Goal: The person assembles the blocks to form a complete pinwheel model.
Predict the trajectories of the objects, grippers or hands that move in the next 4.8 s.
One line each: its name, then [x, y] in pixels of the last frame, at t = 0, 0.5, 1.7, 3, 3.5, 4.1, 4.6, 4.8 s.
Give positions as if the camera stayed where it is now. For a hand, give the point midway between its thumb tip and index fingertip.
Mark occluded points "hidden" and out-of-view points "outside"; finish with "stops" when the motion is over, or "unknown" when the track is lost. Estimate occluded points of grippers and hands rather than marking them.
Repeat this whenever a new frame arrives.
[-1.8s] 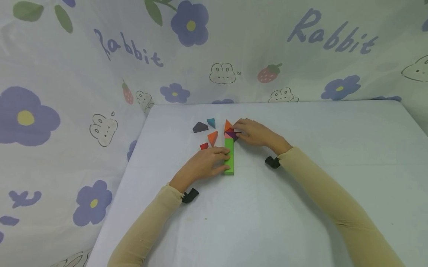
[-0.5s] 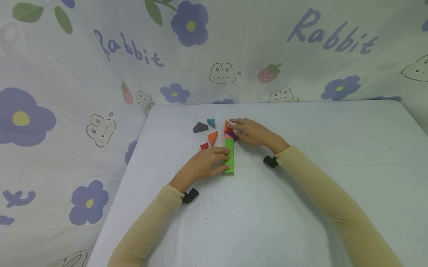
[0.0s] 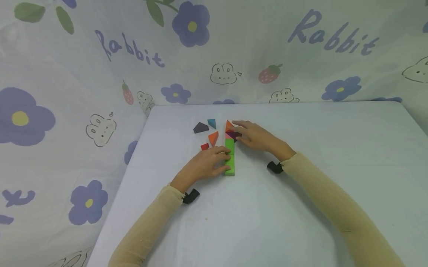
blue triangular block: [212, 122] [212, 122] [212, 122] [220, 126] [223, 128] stops
orange triangular block: [213, 138] [217, 136] [197, 134] hidden hidden hidden hidden hidden
left hand: [226, 165] [216, 146] [193, 140] [215, 130] [218, 132] stops
right hand: [229, 135] [232, 162] [225, 171] stops

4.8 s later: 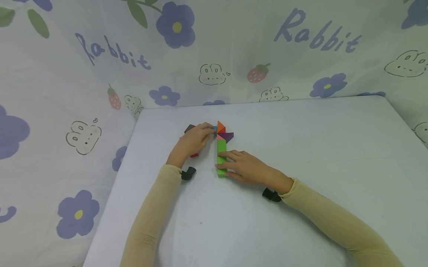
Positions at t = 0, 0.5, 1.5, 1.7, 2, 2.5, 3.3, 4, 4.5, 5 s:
dark gray triangular block: [189, 128] [193, 129] [196, 130] [199, 130] [203, 131] [207, 131] stops
left hand: [209, 133] [184, 127] [186, 132] [188, 132] [193, 132] [196, 133] [198, 135] [201, 137] [202, 136] [192, 135]

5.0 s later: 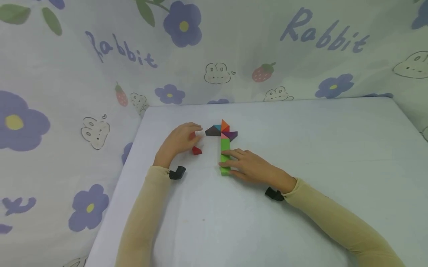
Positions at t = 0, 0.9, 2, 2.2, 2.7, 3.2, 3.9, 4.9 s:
small red triangular block: [197, 151] [197, 151] [202, 152] [203, 152] [198, 146] [198, 148] [198, 149] [208, 143]
orange triangular block: [192, 136] [183, 135] stops
left hand: [196, 134] [180, 136] [197, 154] [199, 155] [194, 149] [195, 154] [196, 151] [201, 147]

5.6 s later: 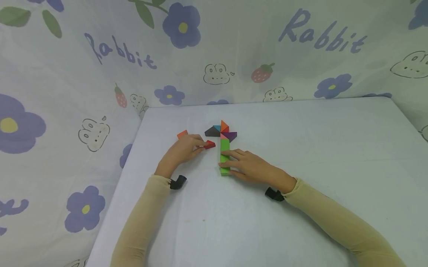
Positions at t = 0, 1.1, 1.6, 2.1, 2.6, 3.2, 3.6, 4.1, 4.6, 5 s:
small red triangular block: [209, 145] [216, 137] stops
orange triangular block: [183, 135] [183, 135] [183, 135] [183, 135] [181, 137] [183, 138] [194, 145] [212, 149] [214, 148] [215, 147]
left hand: [201, 149] [210, 145] [210, 145] [210, 144] [187, 131] [177, 139] [189, 148] [207, 151] stops

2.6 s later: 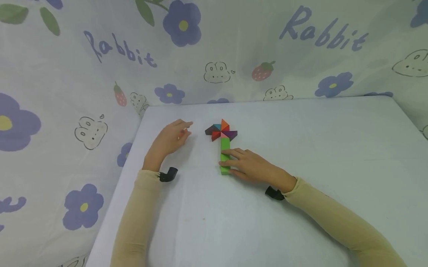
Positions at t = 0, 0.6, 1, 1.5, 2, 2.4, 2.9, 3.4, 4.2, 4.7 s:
orange triangular block: [181, 136] [183, 137] [194, 143] [212, 147] [215, 146] [215, 145] [217, 142] stops
left hand: [187, 129] [177, 138] [189, 147] [207, 150] [207, 149] [207, 150] [210, 153] stops

